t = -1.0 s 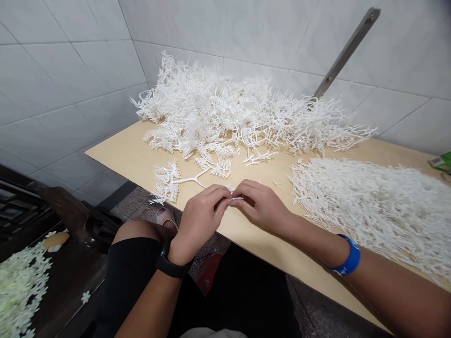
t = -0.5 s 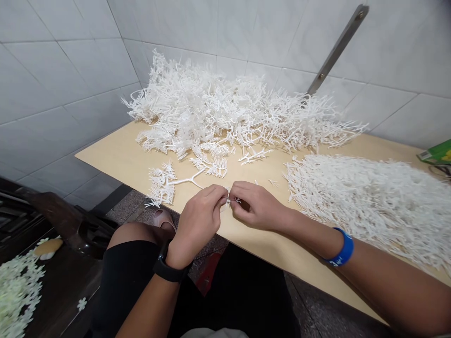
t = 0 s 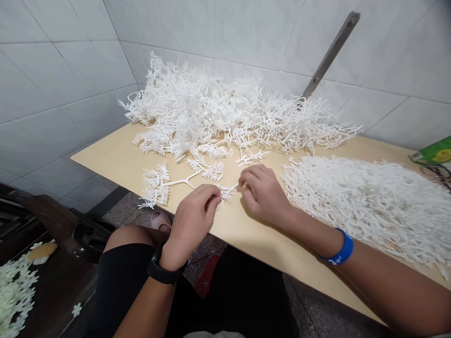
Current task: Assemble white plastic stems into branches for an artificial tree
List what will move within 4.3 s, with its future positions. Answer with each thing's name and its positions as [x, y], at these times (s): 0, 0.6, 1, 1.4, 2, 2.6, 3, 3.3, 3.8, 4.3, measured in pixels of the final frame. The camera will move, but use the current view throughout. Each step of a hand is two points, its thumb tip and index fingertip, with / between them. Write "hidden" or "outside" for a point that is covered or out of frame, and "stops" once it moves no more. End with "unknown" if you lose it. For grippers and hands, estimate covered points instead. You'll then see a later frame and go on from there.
white plastic branch with sprigs: [187, 181] [190, 182] [188, 181] [191, 182] [197, 184] [199, 185] [188, 182] [187, 183] [191, 182] [192, 184]
left hand: [217, 198]/[222, 199] [218, 201]/[223, 206] [216, 197]/[220, 199] [220, 200]/[223, 203] [221, 203]/[226, 209] [222, 203]/[226, 209] [217, 196]/[219, 198] [215, 195]/[217, 196] [219, 197]/[221, 197] [220, 202]/[225, 206]
right hand: [243, 188]/[239, 189] [232, 205]/[234, 209] [250, 184]/[245, 188] [227, 200]/[228, 202] [238, 208]/[243, 209] [248, 201]/[255, 204] [273, 175]/[269, 181] [251, 179]/[246, 171] [228, 201]/[223, 197] [236, 207]/[240, 211]

